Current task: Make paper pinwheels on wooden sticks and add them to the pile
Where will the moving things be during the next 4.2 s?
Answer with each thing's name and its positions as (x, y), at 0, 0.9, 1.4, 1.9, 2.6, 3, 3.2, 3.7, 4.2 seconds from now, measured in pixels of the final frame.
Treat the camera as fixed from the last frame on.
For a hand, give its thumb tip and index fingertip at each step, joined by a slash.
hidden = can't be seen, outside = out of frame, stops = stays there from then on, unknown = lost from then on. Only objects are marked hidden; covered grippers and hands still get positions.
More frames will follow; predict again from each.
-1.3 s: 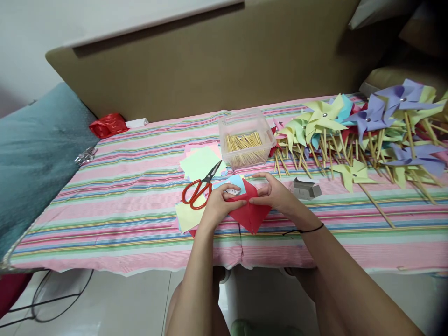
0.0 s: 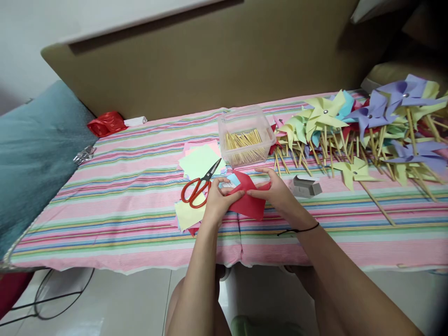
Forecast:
red paper pinwheel: (247, 196) (247, 200) (240, 191) (236, 190) (241, 190) stops
left hand: (246, 190)/(230, 183) (246, 196)/(231, 184) (237, 187)/(217, 181) (233, 185)/(213, 182) (239, 185)/(218, 180) (241, 186)/(221, 179) (242, 186)/(221, 180) (243, 186)/(224, 178) (239, 184)/(218, 179)
right hand: (246, 191)/(255, 172) (247, 196)/(253, 176) (256, 175)/(259, 160) (251, 189)/(248, 188) (246, 185)/(250, 186) (243, 187)/(248, 187) (244, 187)/(252, 180) (246, 186)/(263, 169) (243, 185)/(255, 169)

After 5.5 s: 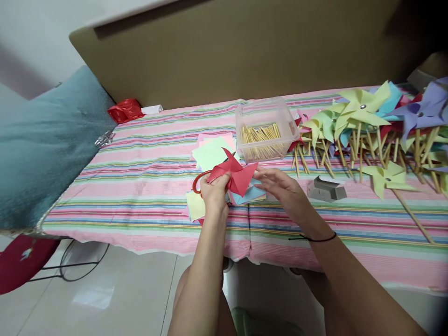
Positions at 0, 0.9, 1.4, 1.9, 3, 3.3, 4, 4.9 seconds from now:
red paper pinwheel: (234, 174) (255, 174) (258, 175) (257, 175) (260, 176) (263, 183) (257, 182) (246, 181)
left hand: (230, 171)/(217, 173) (254, 176)/(230, 177) (256, 178)/(231, 176) (256, 178)/(231, 176) (260, 179)/(237, 172) (257, 177)/(242, 172) (254, 182)/(232, 175) (245, 180)/(224, 173)
right hand: (263, 181)/(260, 173) (258, 180)/(276, 176) (261, 180)/(278, 167) (261, 179)/(276, 167) (262, 179)/(276, 166) (262, 184)/(272, 168) (259, 182)/(270, 166) (292, 184)/(284, 185)

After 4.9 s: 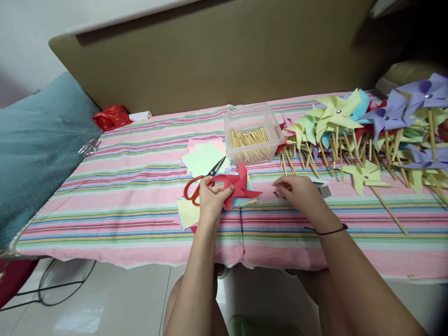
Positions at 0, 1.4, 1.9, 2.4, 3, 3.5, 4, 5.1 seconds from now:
red paper pinwheel: (237, 186) (239, 185) (241, 183) (241, 181) (241, 182) (244, 182) (249, 184) (249, 186)
silver thumbtack: hidden (268, 178) (245, 189) (246, 187) (246, 187) (247, 187) hidden hidden
left hand: (235, 185)/(215, 179) (238, 185)/(216, 179) (243, 186)/(222, 179) (245, 184)/(222, 178) (245, 185)/(223, 178) (247, 187)/(225, 179) stops
right hand: (282, 187)/(274, 188) (269, 179)/(268, 178) (245, 189)/(247, 190) (248, 187)/(248, 187) (248, 187)/(249, 187) (248, 187)/(251, 188) (248, 188)/(261, 171) (250, 187)/(261, 170)

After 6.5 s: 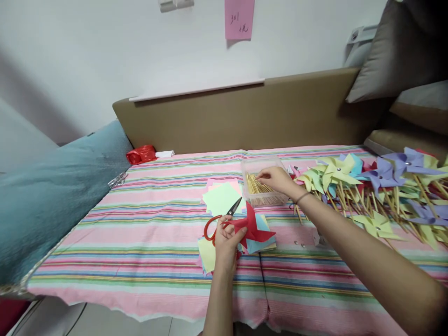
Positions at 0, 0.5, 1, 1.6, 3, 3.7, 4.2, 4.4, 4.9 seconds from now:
red paper pinwheel: (250, 229) (247, 228) (251, 232) (299, 294) hidden hidden hidden hidden hidden
left hand: (246, 227)/(231, 219) (244, 227)/(229, 219) (248, 231)/(232, 218) (305, 301)/(262, 250) unknown
right hand: (259, 180)/(256, 182) (244, 181)/(246, 179) (245, 173)/(248, 173) (357, 262)/(345, 274) unknown

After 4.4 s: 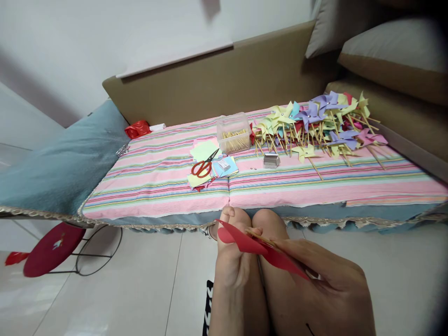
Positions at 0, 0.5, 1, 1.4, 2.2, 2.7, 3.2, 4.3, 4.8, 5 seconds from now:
red paper pinwheel: (257, 247) (259, 244) (252, 255) (245, 255) (242, 206) (252, 197) (254, 198) (259, 189) (315, 155) (313, 147)
wooden stick: (270, 245) (273, 245) (264, 252) (260, 254) (262, 236) (273, 227) (275, 232) (278, 221) (326, 179) (325, 169)
silver thumbtack: hidden hidden hidden hidden hidden (252, 197) (254, 196) (259, 188) (315, 153) (313, 145)
left hand: (250, 233)/(231, 212) (253, 230)/(236, 213) (229, 231)/(229, 215) (226, 236)/(227, 217) (240, 205)/(218, 202) (237, 200)/(232, 201) (251, 206)/(240, 201) (282, 206)/(265, 200) (252, 199)/(243, 194) (249, 202)/(243, 195)
right hand: (276, 253)/(268, 241) (279, 256)/(271, 240) (279, 262)/(269, 247) (274, 266)/(265, 252) (266, 245)/(265, 250) (276, 238)/(280, 252) (275, 239)/(279, 254) (286, 225)/(281, 232) (332, 184)/(329, 189) (331, 167)/(328, 174)

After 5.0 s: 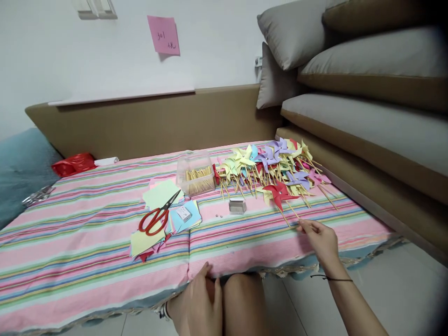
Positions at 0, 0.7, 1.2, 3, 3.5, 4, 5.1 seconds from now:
red paper pinwheel: (279, 194) (273, 194) (273, 194) (324, 177) (313, 172) (316, 185) hidden
wooden stick: (293, 213) (291, 207) (291, 207) (342, 189) (328, 186) (329, 201) hidden
small white box: (183, 214) (183, 214) (183, 214) (183, 214) (183, 214) (183, 214) (156, 216)
left hand: (216, 279)/(209, 265) (216, 279)/(211, 266) (215, 303)/(212, 281) unknown
right hand: (300, 219)/(298, 225) (301, 217)/(303, 230) (314, 237)/(308, 228) (345, 198)/(346, 199) (333, 194)/(336, 194) unknown

